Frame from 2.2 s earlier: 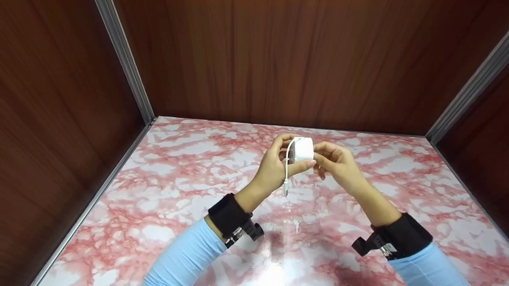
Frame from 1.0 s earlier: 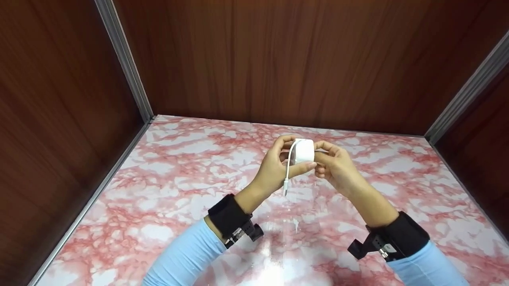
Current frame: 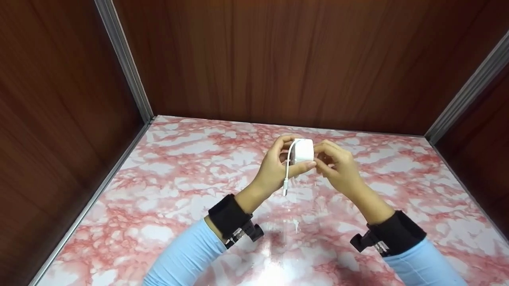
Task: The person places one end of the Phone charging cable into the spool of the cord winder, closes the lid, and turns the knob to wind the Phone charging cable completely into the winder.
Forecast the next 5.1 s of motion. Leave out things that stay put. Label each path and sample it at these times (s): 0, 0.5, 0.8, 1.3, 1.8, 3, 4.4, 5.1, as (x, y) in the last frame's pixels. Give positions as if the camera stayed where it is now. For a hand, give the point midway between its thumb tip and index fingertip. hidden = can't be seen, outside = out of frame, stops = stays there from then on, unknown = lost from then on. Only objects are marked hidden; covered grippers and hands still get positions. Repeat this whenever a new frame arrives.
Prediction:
white phone charging cable: (287, 168) (288, 170) (287, 167) (287, 167) (280, 151) (286, 157) (282, 155) (285, 159)

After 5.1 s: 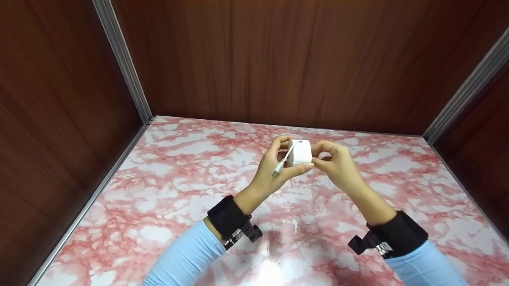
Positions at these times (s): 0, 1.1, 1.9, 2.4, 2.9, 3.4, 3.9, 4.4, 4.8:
white phone charging cable: (284, 160) (276, 152) (278, 155) (278, 155) (275, 155) (277, 155) stops

